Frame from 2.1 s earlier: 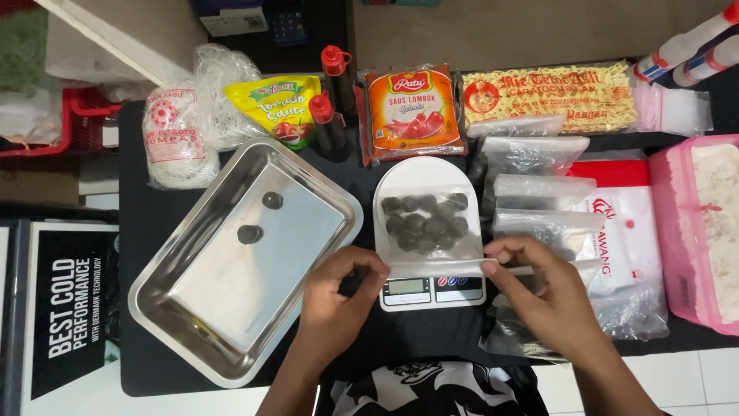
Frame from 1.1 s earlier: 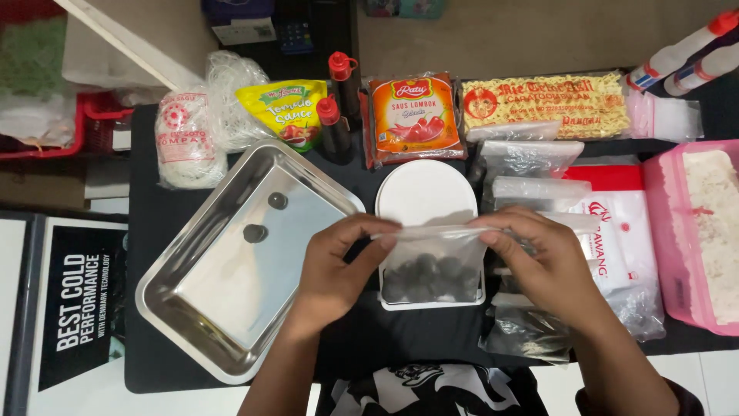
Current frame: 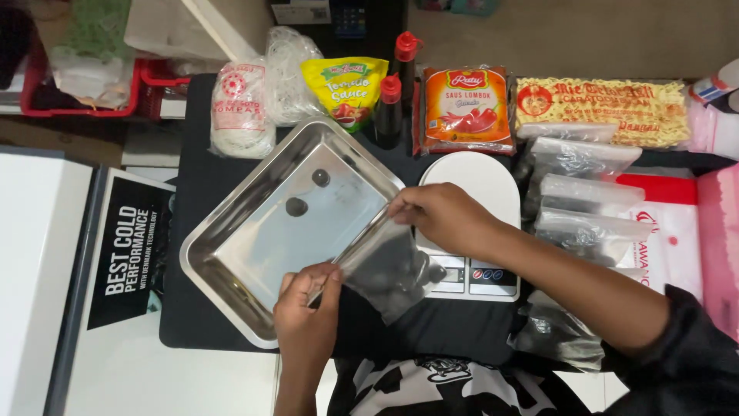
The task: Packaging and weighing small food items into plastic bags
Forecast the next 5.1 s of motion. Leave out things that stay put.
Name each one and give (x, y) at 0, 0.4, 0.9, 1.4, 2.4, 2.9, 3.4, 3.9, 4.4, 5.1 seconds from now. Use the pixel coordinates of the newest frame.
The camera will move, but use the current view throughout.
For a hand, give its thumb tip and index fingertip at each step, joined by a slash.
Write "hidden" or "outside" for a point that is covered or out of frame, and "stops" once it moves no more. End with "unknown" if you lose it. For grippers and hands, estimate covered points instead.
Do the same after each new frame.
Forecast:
clear plastic bag of dark balls: (387, 268) (383, 266) (402, 280) (421, 286) stops
clear plastic bag of dark and pale food pieces: (559, 334) (559, 334) (559, 334) (559, 334) (579, 330) (592, 322) (592, 324) (603, 342) (588, 345) (619, 295)
clear plastic bag of dark balls: (629, 274) (629, 274) (629, 274) (629, 274) (629, 274) (629, 274) (650, 277) (674, 295) (711, 264) (672, 223)
left hand: (336, 275)/(341, 272) (336, 275)/(338, 266) (372, 275)/(372, 263) (523, 300)/(524, 282) (535, 305)/(528, 314) (566, 276)/(551, 266) (593, 270)/(579, 257) (613, 280)/(600, 298) (660, 225)/(649, 239) (606, 184)/(597, 197)
right hand: (399, 219)/(391, 220) (387, 216)/(384, 213) (505, 246)/(488, 230) (644, 328)/(637, 304) (637, 320)/(627, 322) (663, 288)/(655, 274) (626, 324)/(620, 321) (635, 355)/(621, 353) (625, 358)/(615, 357) (649, 288)/(648, 280)

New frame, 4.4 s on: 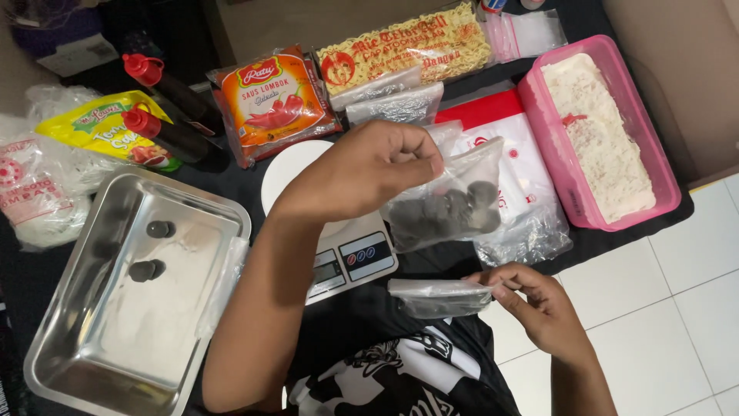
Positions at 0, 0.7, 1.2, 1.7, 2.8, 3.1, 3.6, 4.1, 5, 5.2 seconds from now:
clear plastic bag of dark and pale food pieces: (442, 298) (438, 245) (369, 260) stops
clear plastic bag of dark balls: (446, 205) (386, 180) (333, 204) (336, 184) (330, 195) (323, 194) (308, 180) (314, 207) (320, 209) (322, 207)
left hand: (439, 167)/(439, 182) (363, 150)/(364, 165) (287, 178)/(292, 191) (269, 205)/(260, 169) (243, 242)/(245, 232) (228, 250)/(241, 227) (212, 201)/(202, 211) (246, 222)/(237, 213) (297, 275)/(283, 248) (307, 272)/(283, 272)
right hand: (494, 288)/(487, 290) (488, 216)/(487, 208) (364, 178)/(344, 146) (344, 149)/(331, 151) (360, 168)/(354, 172) (360, 183)/(348, 173) (352, 156)/(334, 144) (306, 252)/(298, 239) (314, 291)/(314, 282) (328, 273)/(335, 272)

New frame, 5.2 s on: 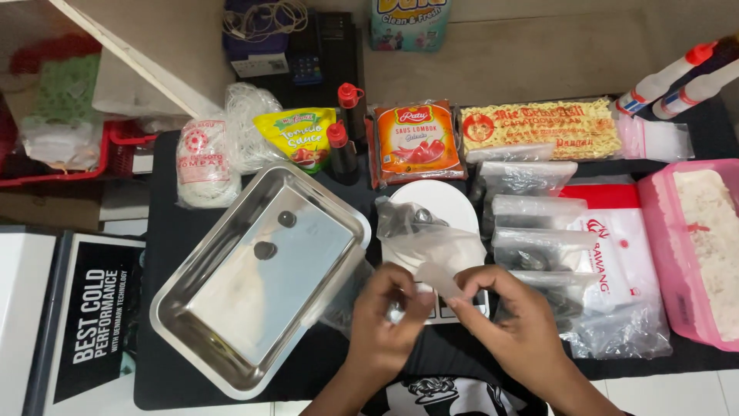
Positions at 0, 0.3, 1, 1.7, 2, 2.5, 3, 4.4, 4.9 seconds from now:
clear plastic bag of dark balls: (425, 240) (426, 243) (437, 264) (412, 274) (413, 257) (451, 245) (453, 221) (469, 217) (458, 271)
small dark food ball: (264, 250) (264, 250) (264, 250) (275, 246) (404, 311) (457, 245) hidden hidden hidden
left hand: (435, 295)/(411, 289) (447, 309)/(428, 301) (410, 303)/(394, 313) (283, 259)/(276, 235) (396, 324)/(407, 309) (435, 291)/(455, 266) (411, 233)/(410, 229) (411, 259)/(395, 173) (407, 234)/(424, 215)
right hand: (453, 302)/(460, 302) (439, 308)/(458, 311) (494, 249)/(485, 238) (465, 305)/(472, 191) (464, 283)/(475, 178) (515, 229)/(497, 151) (502, 226)/(504, 213) (465, 232)/(450, 213) (465, 233)/(455, 219)

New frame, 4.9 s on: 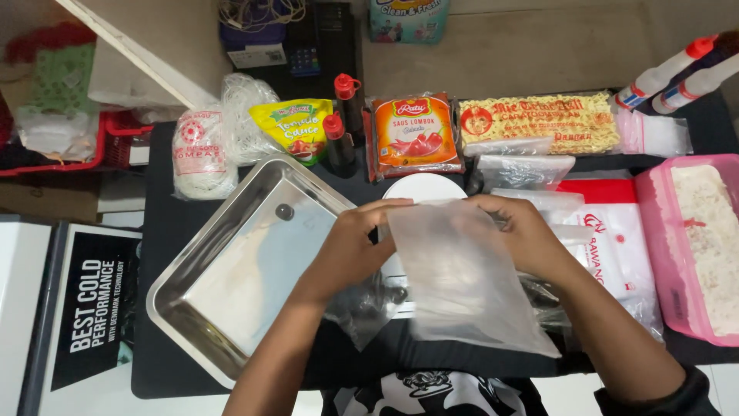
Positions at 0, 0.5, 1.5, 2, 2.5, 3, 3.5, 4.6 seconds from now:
clear plastic bag of dark balls: (454, 263) (440, 289) (424, 334) (435, 333) (439, 328) (437, 332) (429, 330) (463, 273)
left hand: (404, 226)/(421, 207) (393, 239)/(403, 239) (425, 333)/(424, 273) (428, 321)/(408, 254) (433, 328)/(419, 257) (430, 326)/(414, 258) (424, 316)/(415, 279) (408, 245)/(423, 246)
right hand: (462, 226)/(452, 211) (489, 278)/(474, 264) (439, 335)/(448, 254) (448, 336)/(461, 249) (449, 320)/(465, 245) (451, 323)/(468, 254) (447, 318)/(454, 266) (501, 228)/(491, 225)

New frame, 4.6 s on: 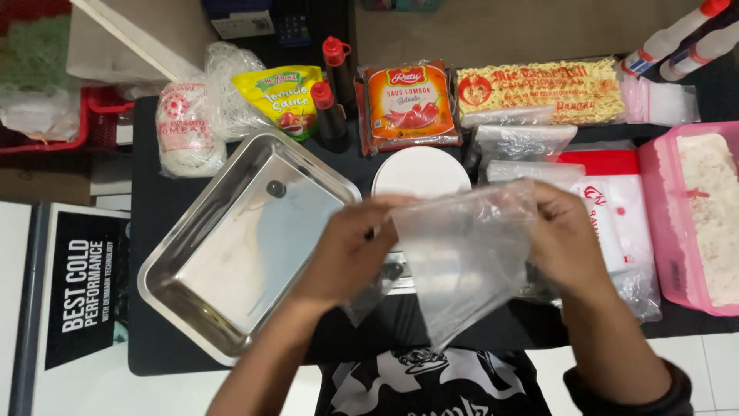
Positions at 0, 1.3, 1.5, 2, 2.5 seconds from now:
clear plastic bag of dark balls: (462, 248) (420, 230) (420, 230) (425, 227) (422, 224)
left hand: (405, 221)/(420, 221) (379, 220)/(403, 200) (377, 241)/(398, 227) (387, 302)/(426, 273) (398, 278)/(423, 261)
right hand: (501, 202)/(491, 199) (473, 233)/(437, 212) (470, 234)/(441, 226) (459, 257)/(441, 231) (464, 253)/(437, 240)

